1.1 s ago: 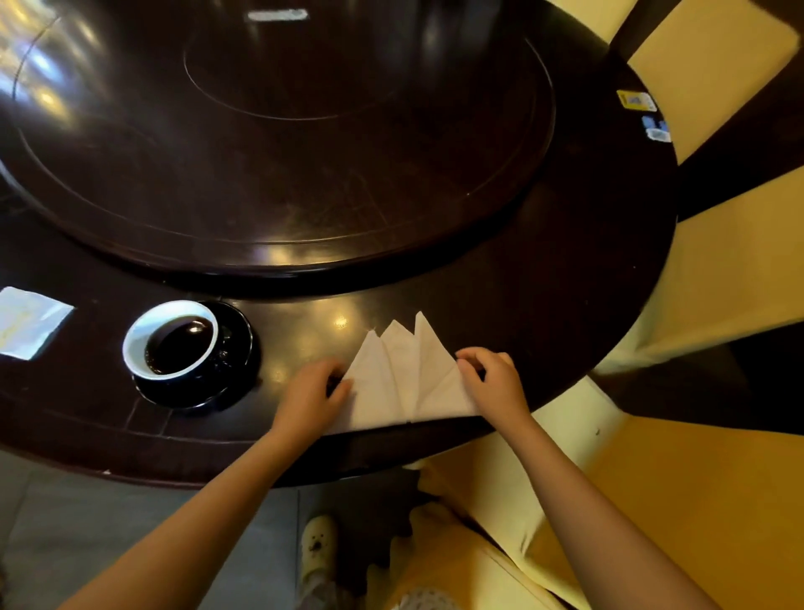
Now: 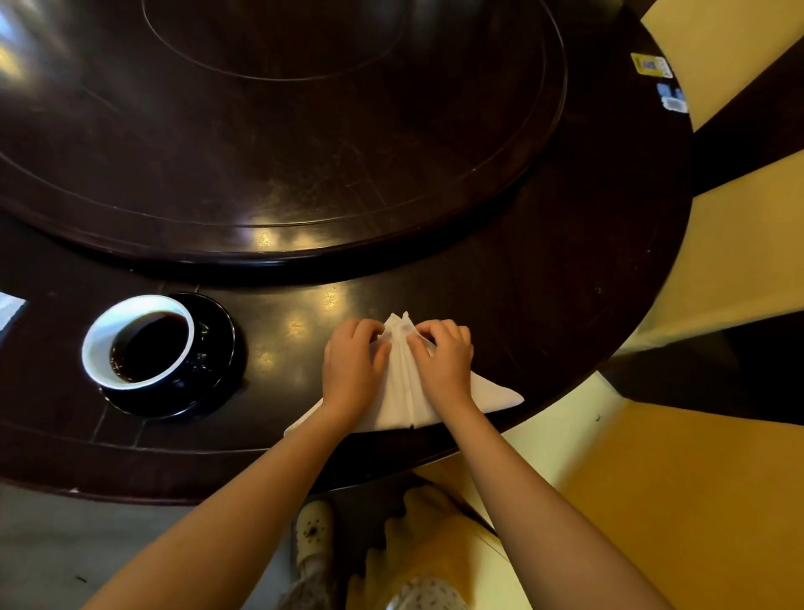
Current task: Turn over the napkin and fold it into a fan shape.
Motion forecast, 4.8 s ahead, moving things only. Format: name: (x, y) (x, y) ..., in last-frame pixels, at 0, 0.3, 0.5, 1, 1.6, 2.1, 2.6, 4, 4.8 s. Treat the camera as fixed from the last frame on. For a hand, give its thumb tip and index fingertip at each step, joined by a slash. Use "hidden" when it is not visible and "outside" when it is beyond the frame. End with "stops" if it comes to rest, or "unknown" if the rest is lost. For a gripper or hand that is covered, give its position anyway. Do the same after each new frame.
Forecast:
white cloth napkin: (402, 387) (405, 391) (412, 387) (419, 386) (361, 398) (368, 385) (368, 388) (367, 381) (374, 388)
left hand: (385, 340)/(383, 331) (397, 358)/(396, 346) (408, 374)/(409, 360) (383, 383)/(403, 362) (355, 355)/(363, 322) (305, 430)/(305, 423) (301, 420)/(306, 418) (318, 417)/(311, 423) (341, 366)/(340, 353)
right hand: (411, 334)/(412, 335) (406, 327)/(413, 331) (426, 320)/(428, 327) (502, 394)/(514, 392) (371, 396)/(381, 383) (309, 426)/(312, 423) (311, 443)/(300, 430) (329, 407)/(326, 360) (410, 348)/(408, 340)

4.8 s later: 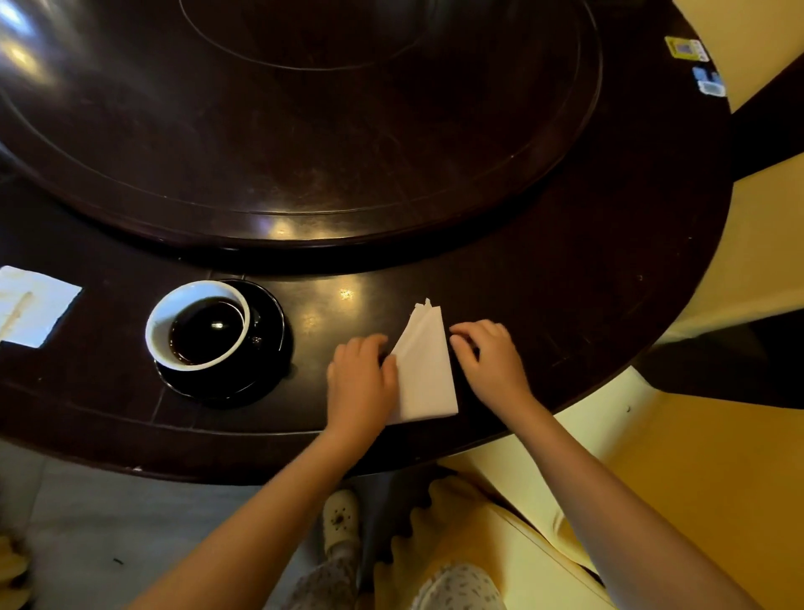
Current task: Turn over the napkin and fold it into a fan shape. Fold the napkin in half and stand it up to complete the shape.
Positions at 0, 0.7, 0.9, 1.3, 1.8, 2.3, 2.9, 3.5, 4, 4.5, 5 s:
white cloth napkin: (421, 374) (426, 370) (420, 375) (395, 347) (389, 377) (391, 364) (343, 347) (373, 311) (326, 320) (327, 350) (330, 348)
left hand: (389, 351)/(385, 339) (434, 389)/(419, 347) (434, 431)/(411, 365) (382, 380)/(380, 335) (377, 357)/(386, 355) (366, 402)/(376, 402) (330, 402)/(321, 384) (345, 387)/(322, 341) (317, 354)/(322, 329) (325, 423)/(308, 410) (324, 418)/(311, 415)
right hand: (455, 334)/(451, 326) (441, 308)/(448, 296) (418, 307)/(422, 301) (443, 287)/(433, 292) (389, 354)/(398, 349) (420, 353)/(429, 359) (356, 297)/(342, 300) (415, 309)/(412, 307) (340, 387)/(331, 352) (364, 316)/(337, 311) (378, 298)/(369, 299)

